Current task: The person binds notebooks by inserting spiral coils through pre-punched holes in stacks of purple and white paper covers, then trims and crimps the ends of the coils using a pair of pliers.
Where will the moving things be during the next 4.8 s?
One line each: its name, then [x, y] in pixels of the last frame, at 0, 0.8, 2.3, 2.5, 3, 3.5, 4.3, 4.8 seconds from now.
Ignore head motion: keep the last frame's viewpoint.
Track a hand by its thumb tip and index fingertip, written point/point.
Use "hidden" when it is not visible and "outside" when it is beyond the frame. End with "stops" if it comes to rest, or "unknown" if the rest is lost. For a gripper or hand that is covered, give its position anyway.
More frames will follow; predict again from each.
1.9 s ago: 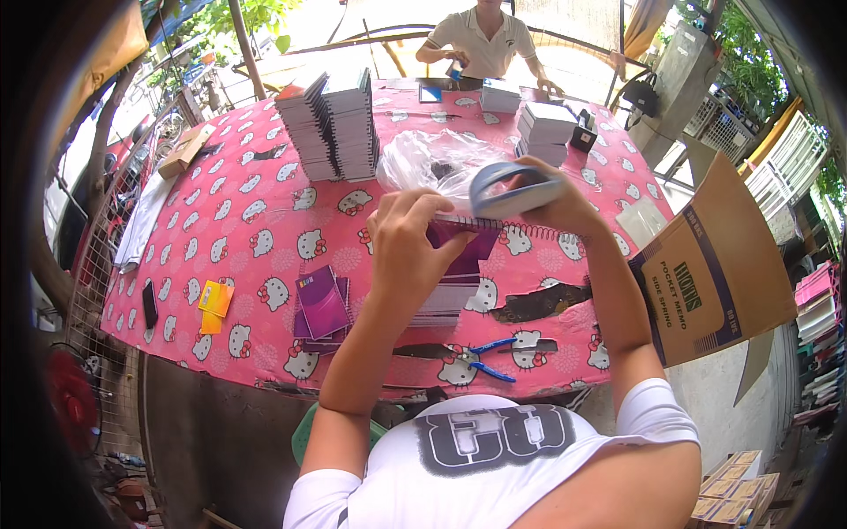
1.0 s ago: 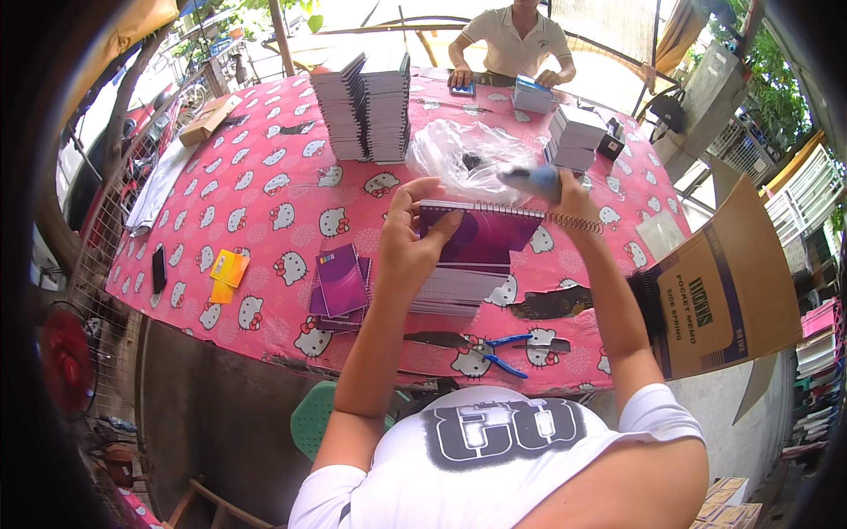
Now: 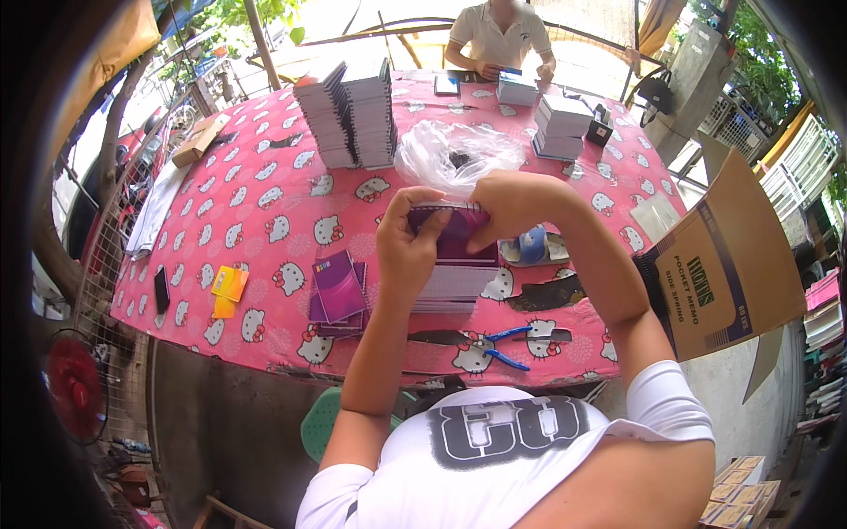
blue-handled pliers: [494, 345] [494, 345] [491, 299] [483, 310] [488, 341] stops
purple notebook: [455, 231] [439, 222] [440, 239] [442, 242] [330, 292] [334, 285] stops
purple notebook: hidden hidden [478, 245] [478, 245] [478, 245] [446, 239] [452, 225] [448, 223]
black spiral coil: [450, 206] [441, 198] [465, 234] [468, 240] [349, 291] hidden hidden [353, 286]
black spiral coil: hidden hidden hidden hidden hidden [616, 277] [539, 215] [535, 209]
left hand: [442, 211]/[433, 198] [428, 218]/[411, 195] [453, 277]/[450, 266] [447, 278]/[447, 273] [307, 305]/[302, 314] [449, 212]/[446, 198] [472, 224]/[464, 211] [471, 220]/[461, 204]
right hand: [477, 240]/[479, 206] [455, 241]/[459, 201] [493, 324]/[503, 281] [503, 310]/[479, 311] [503, 352]/[512, 324] [613, 277]/[623, 277] [518, 220]/[521, 201] [514, 214]/[510, 199]

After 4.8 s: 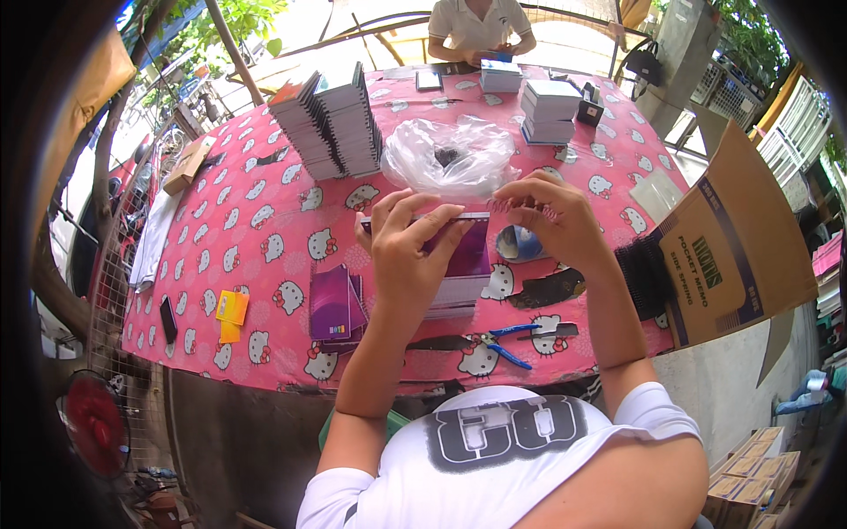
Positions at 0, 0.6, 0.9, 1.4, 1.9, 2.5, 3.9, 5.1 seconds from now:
blue slide sandal: [521, 243] [521, 243] [521, 243] hidden hidden [533, 188] [525, 243] [518, 256]
blue-handled pliers: [498, 343] [498, 343] [498, 343] [498, 343] [498, 343] [498, 343] [498, 343] [485, 329]
purple notebook: [434, 235] [434, 238] [430, 240] [431, 241] [442, 242] [450, 251] [382, 267] [359, 246]
black spiral coil: [529, 208] [518, 218] [517, 220] [518, 224] [521, 229] [529, 233] [445, 204] [368, 235]
left hand: [462, 225]/[450, 209] [458, 230]/[453, 210] [455, 231]/[453, 210] [459, 230]/[449, 210] [464, 234]/[452, 215] [470, 243]/[448, 224] [415, 221]/[402, 206] [335, 266]/[322, 254]
right hand: [507, 215]/[501, 199] [489, 231]/[492, 208] [478, 228]/[485, 207] [471, 220]/[483, 214] [481, 213]/[486, 214] [549, 212]/[550, 191] [547, 257]/[546, 238] [489, 348]/[486, 320]

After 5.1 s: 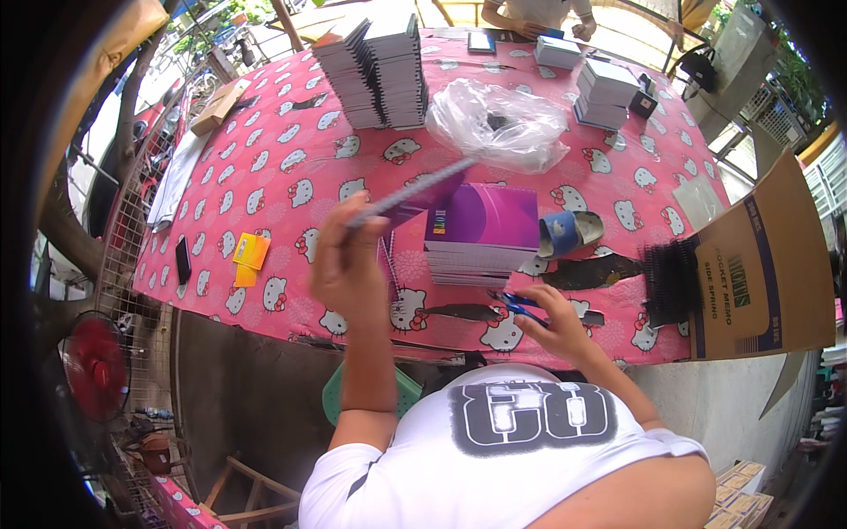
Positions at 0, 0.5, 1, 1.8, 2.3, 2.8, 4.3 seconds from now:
blue slide sandal: [568, 233] [568, 233] [568, 233] [568, 233] [568, 233] [568, 233] [635, 139]
blue-handled pliers: [519, 305] [520, 326] stops
purple notebook: [413, 198] [368, 261] stops
purple notebook: [483, 217] [483, 217] [492, 218] [512, 209] [504, 210] [495, 208] [499, 215]
black spiral coil: [413, 189] hidden hidden hidden [385, 262] stops
black spiral coil: hidden hidden [643, 260] [602, 217] [569, 191] [564, 196] [581, 210]
left hand: [373, 218]/[361, 204] [389, 230]/[377, 203] [501, 192]/[495, 179] [516, 196]/[504, 182] [519, 197]/[511, 182] [510, 198]/[507, 179] [524, 207]/[502, 187]
right hand: [517, 325]/[517, 295] [670, 244]/[695, 240] [635, 265]/[648, 261] [600, 209]/[598, 195] [566, 198]/[573, 184] [544, 204]/[552, 180] [609, 176]/[601, 143]

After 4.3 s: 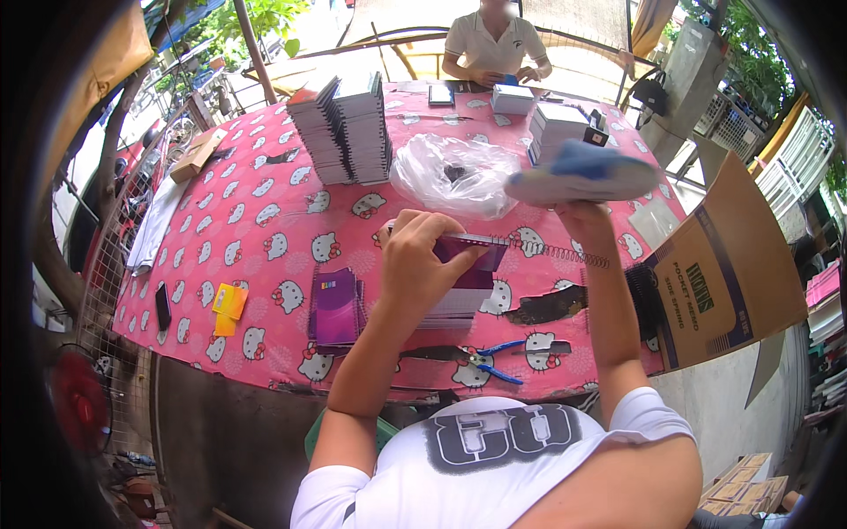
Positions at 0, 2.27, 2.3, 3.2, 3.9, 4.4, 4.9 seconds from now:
blue slide sandal: [584, 176] [527, 274] stops
blue-handled pliers: [486, 361] [500, 314] [499, 313] [489, 355] stops
purple notebook: [457, 255] [437, 258] [437, 258] [334, 300] stops
purple notebook: hidden [480, 264] [480, 264] [480, 264] [451, 259] [455, 258] [474, 254]
black spiral coil: [536, 247] [466, 257] [465, 259] [351, 306] stops
black spiral coil: hidden hidden hidden hidden [582, 268] [545, 254] [540, 248]
left hand: [482, 248]/[461, 232] [463, 293]/[450, 288] [462, 294]/[451, 289] [301, 311]/[295, 320] [462, 246]/[461, 231] [451, 244]/[454, 225] [457, 244]/[461, 227]
right hand: [561, 213]/[552, 184] [503, 334]/[511, 292] [502, 331]/[509, 290] [557, 297]/[569, 290] [572, 266]/[576, 259] [531, 254]/[531, 243] [522, 246]/[515, 232]

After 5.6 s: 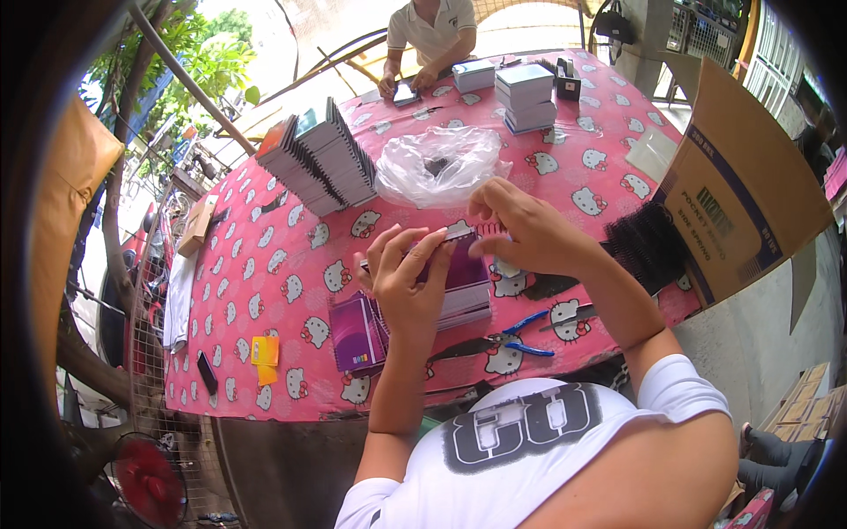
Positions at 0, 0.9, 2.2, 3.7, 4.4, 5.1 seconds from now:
blue slide sandal: [510, 264] hidden [487, 192] [506, 267] stops
blue-handled pliers: [513, 339] [513, 339] [513, 339] [514, 338] [485, 319] [519, 340]
purple notebook: [437, 262] [429, 267] [439, 267] [388, 251] [423, 266] [358, 330]
black spiral coil: [490, 229] [480, 235] [485, 225] [426, 210] [464, 259] hidden
left hand: [445, 247]/[437, 234] [444, 255]/[440, 236] [457, 243]/[430, 222] [404, 249]/[382, 244] [454, 297]/[445, 296] [372, 296]/[359, 276]
right hand: [472, 240]/[476, 221] [464, 246]/[478, 231] [516, 191]/[501, 166] [520, 349]/[517, 314] [503, 316]/[492, 319] [589, 242]/[602, 229]

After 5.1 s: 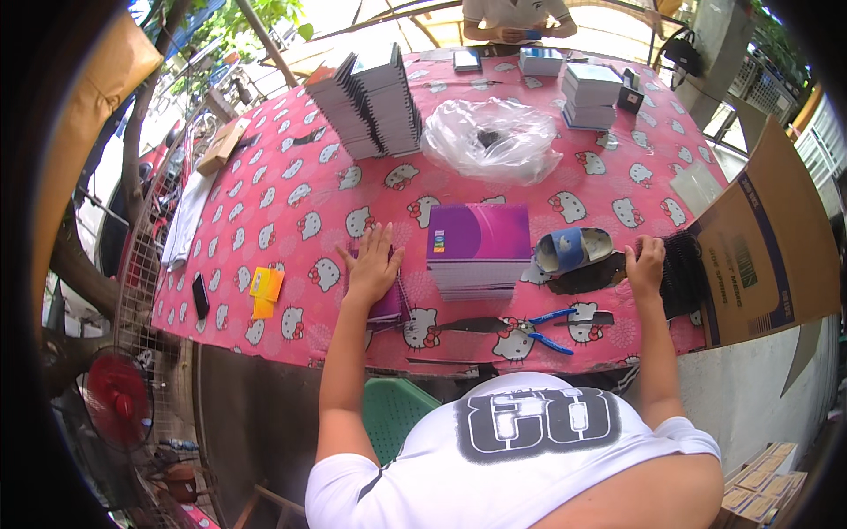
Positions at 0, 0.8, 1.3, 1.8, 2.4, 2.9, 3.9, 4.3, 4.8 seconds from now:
blue slide sandal: [573, 249] [573, 249] [573, 249] [573, 249] [573, 249] [575, 249] [562, 164] [538, 153] [573, 231]
purple notebook: [479, 233] [483, 227] [478, 228] [482, 223] [483, 224] [491, 230] [500, 224] [502, 227] [509, 227]
black spiral coil: hidden [636, 231] [568, 205] [547, 202] [527, 201] [563, 213] [546, 209] [516, 200] [525, 199]
left hand: [396, 250]/[387, 227] [496, 207]/[494, 194] [510, 214]/[500, 201] [500, 213]/[500, 191] [504, 213]/[500, 191] [506, 219]/[500, 192] [494, 213]/[468, 189] [459, 213]/[441, 184] [463, 213]/[451, 186]
right hand: [620, 252]/[636, 243] [619, 232]/[622, 221] [547, 211]/[545, 199] [528, 211]/[533, 193] [521, 202]/[531, 199] [595, 236]/[595, 214] [555, 187]/[540, 143] [532, 187]/[511, 139] [589, 235]/[590, 204]

